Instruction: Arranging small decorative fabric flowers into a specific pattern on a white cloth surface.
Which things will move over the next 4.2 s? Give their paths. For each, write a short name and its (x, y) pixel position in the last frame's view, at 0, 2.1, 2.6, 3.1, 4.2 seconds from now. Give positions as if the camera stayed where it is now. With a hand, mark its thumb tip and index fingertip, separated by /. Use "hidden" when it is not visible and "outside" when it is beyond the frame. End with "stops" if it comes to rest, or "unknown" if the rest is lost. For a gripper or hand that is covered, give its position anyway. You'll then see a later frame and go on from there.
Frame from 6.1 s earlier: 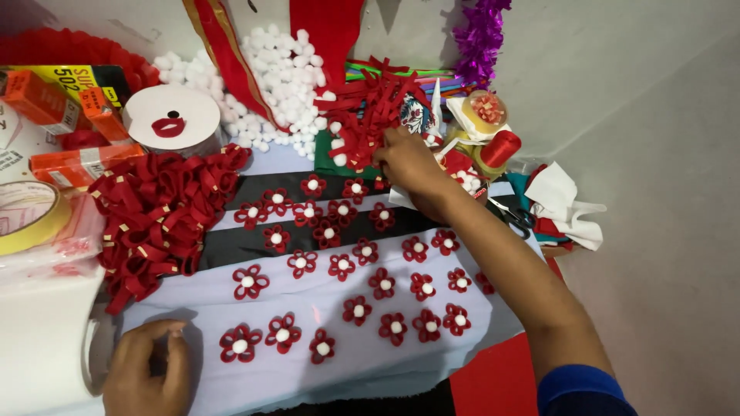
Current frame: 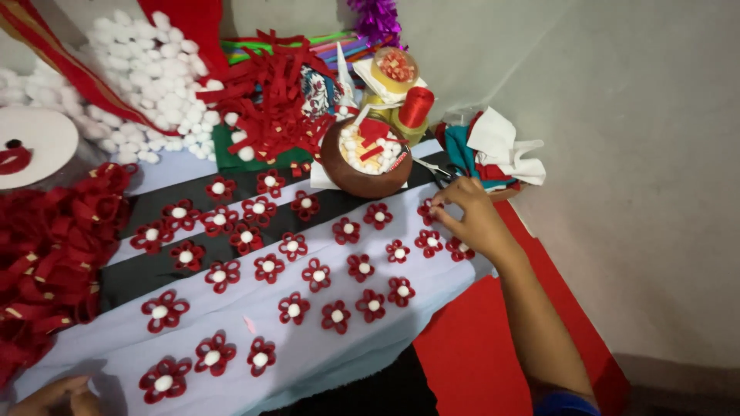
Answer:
right hand: (432, 210)/(434, 207) (434, 205)/(437, 202) (444, 209)/(439, 207) (465, 200)/(466, 197) (296, 159)/(290, 162)

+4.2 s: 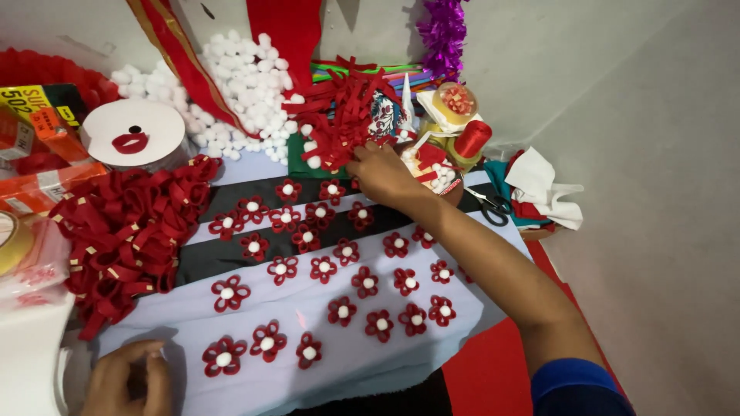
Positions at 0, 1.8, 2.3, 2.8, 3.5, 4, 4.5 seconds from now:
right hand: (361, 175)/(355, 177) (512, 252)/(516, 240) (514, 251)/(513, 243) (504, 236)/(498, 223) (351, 172)/(331, 164) (350, 159)/(347, 164) (340, 161)/(338, 159)

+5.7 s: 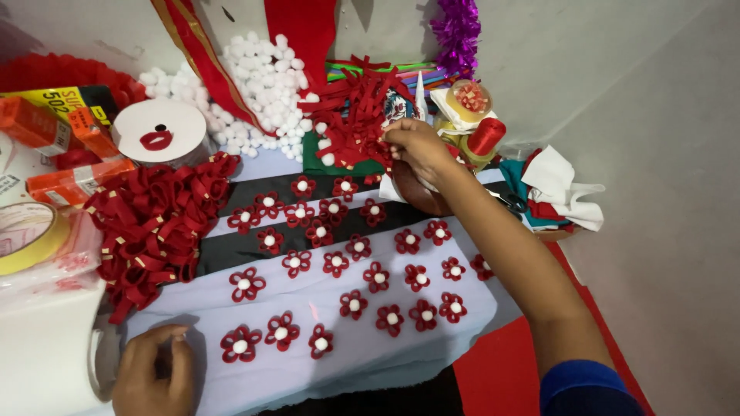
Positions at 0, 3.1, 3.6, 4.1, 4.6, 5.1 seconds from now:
small red fabric petal loop: (383, 139) (531, 244) (530, 243) (526, 242) hidden hidden
right hand: (385, 138)/(387, 136) (529, 253)/(534, 244) (528, 251)/(531, 242) (536, 249)/(536, 234) (402, 184)/(400, 185) (351, 163)/(344, 155)

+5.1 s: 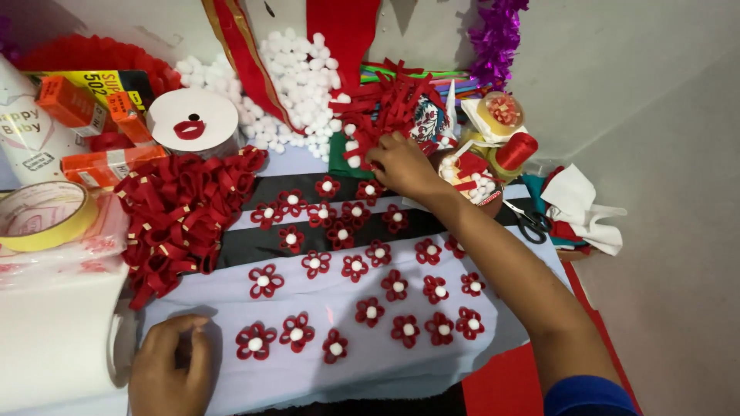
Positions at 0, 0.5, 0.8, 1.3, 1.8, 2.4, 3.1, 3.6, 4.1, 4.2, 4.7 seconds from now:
right hand: (375, 168)/(369, 159) (375, 162)/(369, 153) (370, 165)/(368, 159) (385, 163)/(378, 155) (410, 142)/(412, 141) (420, 143)/(399, 138) (410, 151)/(385, 144) (415, 155)/(387, 153) (389, 150)/(384, 141) (384, 152)/(383, 141) (397, 142)/(389, 143)

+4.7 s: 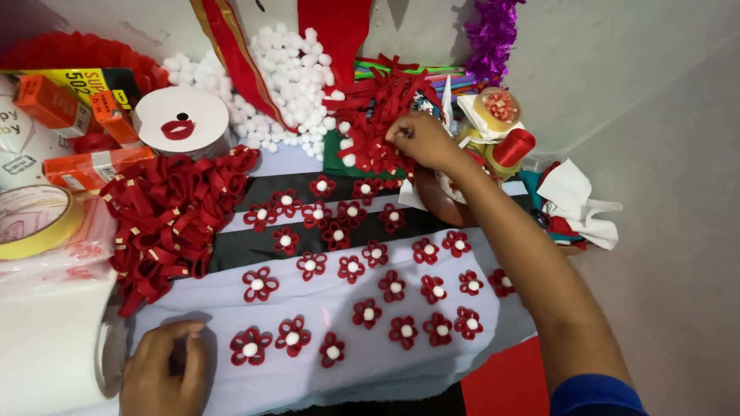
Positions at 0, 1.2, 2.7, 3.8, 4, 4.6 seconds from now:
small red fabric petal loop: hidden hidden hidden (416, 140) (422, 146) (574, 250)
right hand: (393, 139)/(386, 141) (409, 131)/(399, 129) (404, 162)/(416, 162) (423, 139)/(410, 135) (430, 147)/(421, 139) (569, 254)/(577, 248)

